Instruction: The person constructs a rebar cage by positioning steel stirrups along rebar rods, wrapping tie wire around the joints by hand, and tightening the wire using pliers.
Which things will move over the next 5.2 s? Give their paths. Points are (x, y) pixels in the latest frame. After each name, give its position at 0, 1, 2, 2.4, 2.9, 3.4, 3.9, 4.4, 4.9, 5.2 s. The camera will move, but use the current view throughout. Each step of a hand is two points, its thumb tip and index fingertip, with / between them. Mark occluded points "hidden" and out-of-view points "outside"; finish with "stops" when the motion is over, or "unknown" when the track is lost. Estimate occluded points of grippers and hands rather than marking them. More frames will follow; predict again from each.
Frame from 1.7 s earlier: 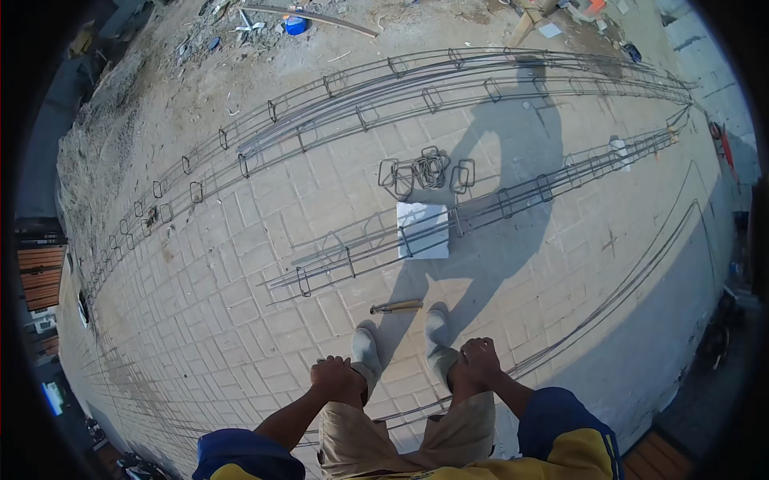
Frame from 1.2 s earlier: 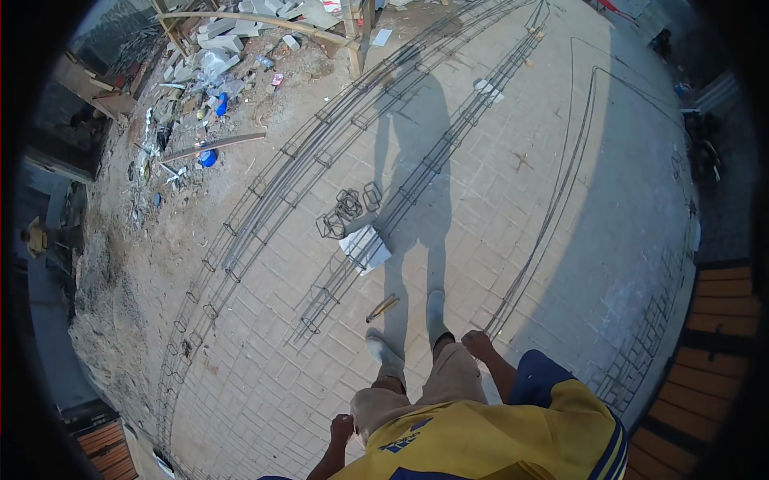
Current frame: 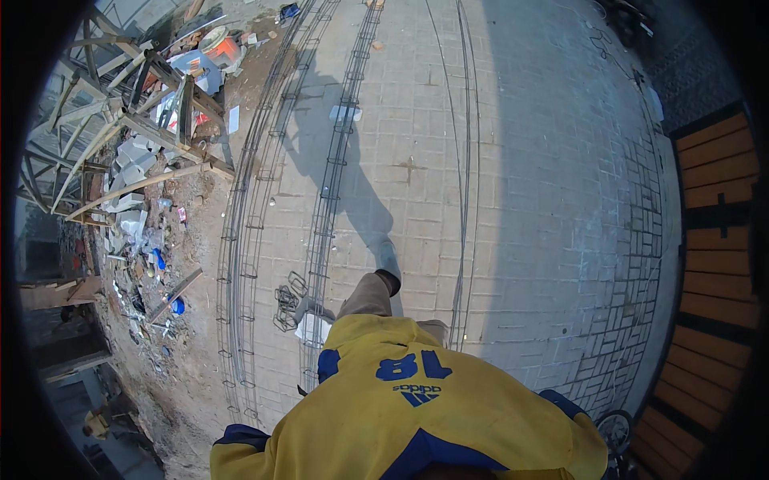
left hand: (335, 369)/(337, 370) (349, 163)/(351, 166) outside outside outside outside outside outside outside outside
right hand: (485, 334)/(485, 334) (491, 81)/(490, 82) outside outside outside outside outside outside outside outside

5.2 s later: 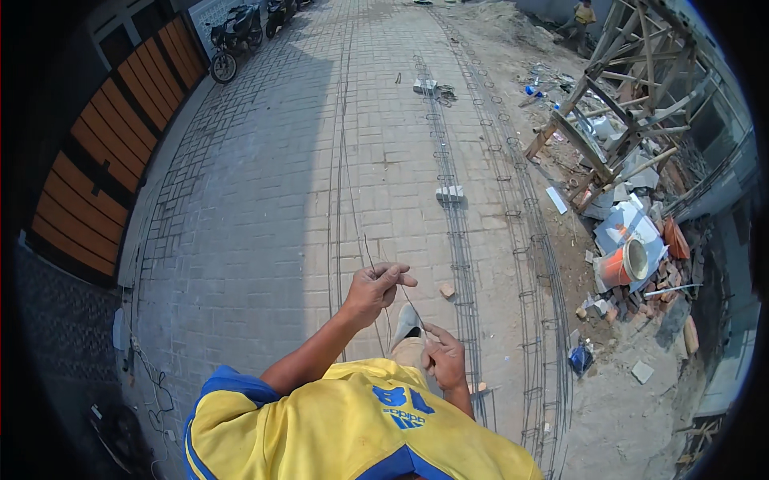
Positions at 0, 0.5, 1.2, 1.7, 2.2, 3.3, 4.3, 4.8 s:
long rebar cage with stirrups: (453, 216) (453, 216) (453, 216) (453, 216) (453, 216) (453, 216) (453, 216) (421, 74)
thin tie wire: (406, 296) (350, 94) (361, 20) (354, 1) outside (384, 44) (414, 46) (414, 61)
left hand: (398, 267)/(406, 267) (335, 119)/(339, 123) (346, 42)/(350, 45) (341, 18)/(346, 18) (353, 6)/(355, 7) (368, 33)/(369, 36) (426, 61)/(426, 63) (426, 71)/(422, 72)
right hand: (429, 337)/(423, 324) (389, 169)/(380, 167) (373, 64)/(368, 65) (364, 23)/(360, 26) (365, 17)/(363, 19) (382, 55)/(383, 56) (411, 57)/(409, 58) (421, 67)/(420, 69)

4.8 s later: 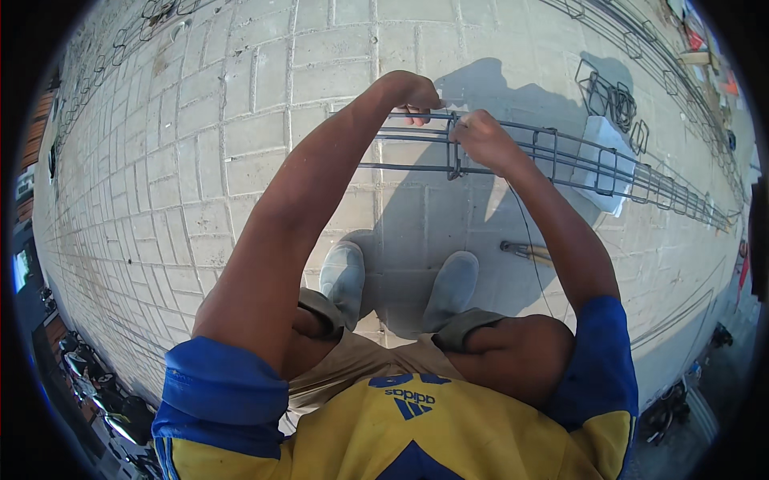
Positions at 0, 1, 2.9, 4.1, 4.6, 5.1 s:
long rebar cage with stirrups: (553, 157) (549, 153) (537, 153) (536, 151) (540, 159) (534, 147)
thin tie wire: (509, 187) (534, 103) (501, 65) (470, 90) (571, 64) (531, 63)
left hand: (449, 103)/(427, 117) (452, 100)/(446, 99) (461, 112)/(448, 96) (448, 108)/(436, 92) (450, 114)/(437, 97) (456, 97)/(434, 90)
right hand: (457, 127)/(455, 136) (462, 119)/(474, 123) (564, 88)/(543, 75) (494, 88)/(483, 81) (471, 157)/(471, 153) (539, 260)/(541, 231)

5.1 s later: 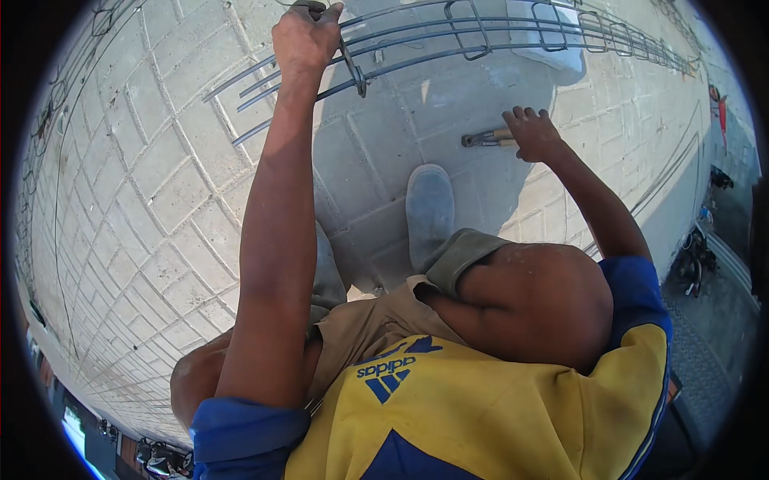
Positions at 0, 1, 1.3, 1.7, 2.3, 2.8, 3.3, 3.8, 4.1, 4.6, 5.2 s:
yellow-handled pliers: (496, 139) outside outside outside outside outside outside outside outside outside outside
thin tie wire: outside outside outside outside outside outside outside outside outside (577, 38) (598, 39)
left hand: (349, 4)/(323, 9) outside outside outside outside outside outside outside outside outside outside
right hand: (523, 148)/(514, 116) outside outside outside outside outside outside (497, 4)/outside outside outside outside

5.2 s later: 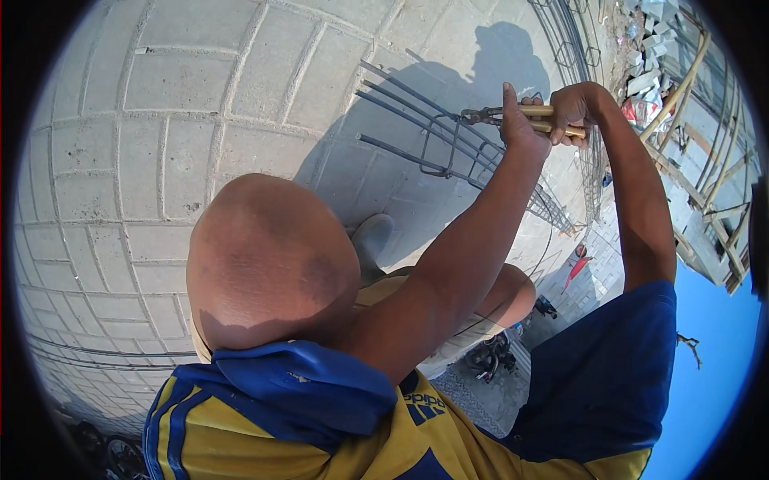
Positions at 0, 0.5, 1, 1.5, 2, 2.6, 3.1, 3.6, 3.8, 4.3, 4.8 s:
yellow-handled pliers: (524, 118) (523, 125) (511, 126) (505, 123) (525, 90) (524, 136) (549, 137) (563, 161) (529, 153) (476, 186) (431, 245)
thin tie wire: (548, 240) (542, 232) (519, 220) (509, 222) (492, 118) (526, 75) (584, 128) (555, 84) (572, 129) (569, 180) (561, 232)
left hand: (502, 84)/(523, 100) (509, 95)/(518, 107) (494, 91)/(504, 107) (513, 92)/(524, 109) (546, 88)/(531, 92) (539, 124)/(518, 122) (587, 146)/(571, 151) (581, 79)/(560, 85) (607, 124)/(588, 130) (692, 86)/(687, 105) (572, 239)/(555, 253)
right hand: (560, 142)/(561, 135) (565, 140)/(564, 138) (548, 156)/(548, 147) (549, 156)/(551, 142) (539, 138)/(542, 139) (508, 160)/(508, 143) (525, 162)/(538, 141) (530, 176)/(546, 170) (516, 176)/(524, 157) (458, 237)/(460, 218) (523, 262)/(536, 230)

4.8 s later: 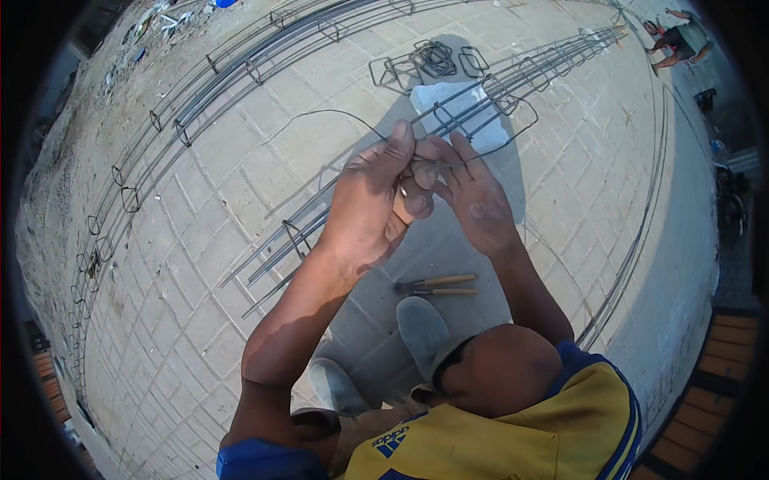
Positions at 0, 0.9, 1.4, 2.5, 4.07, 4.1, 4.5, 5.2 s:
long rebar cage with stirrups: (445, 126) (441, 133) (417, 145) (450, 162) (416, 140) (420, 139) (419, 125) (435, 140)
thin tie wire: (384, 136) (456, 258) (408, 236) (462, 254) (488, 129) (508, 131) (531, 145) (463, 244)
white square block: (460, 115) (460, 115) (460, 115) (460, 115) (455, 118) (459, 118) (462, 122) (360, 85)
left hand: (389, 117)/(431, 148) (331, 265)/(304, 213) (257, 293)/(255, 252) (260, 305)/(277, 289) (304, 264)/(273, 245) (306, 263)/(274, 245) (289, 249)/(264, 247) (319, 254)/(294, 247)
right hand: (468, 196)/(453, 141) (449, 213)/(440, 209) (372, 170)/(365, 163) (439, 176)/(435, 172) (453, 143)/(448, 150) (475, 142)/(471, 147) (494, 138)/(495, 146) (464, 236)/(474, 240)

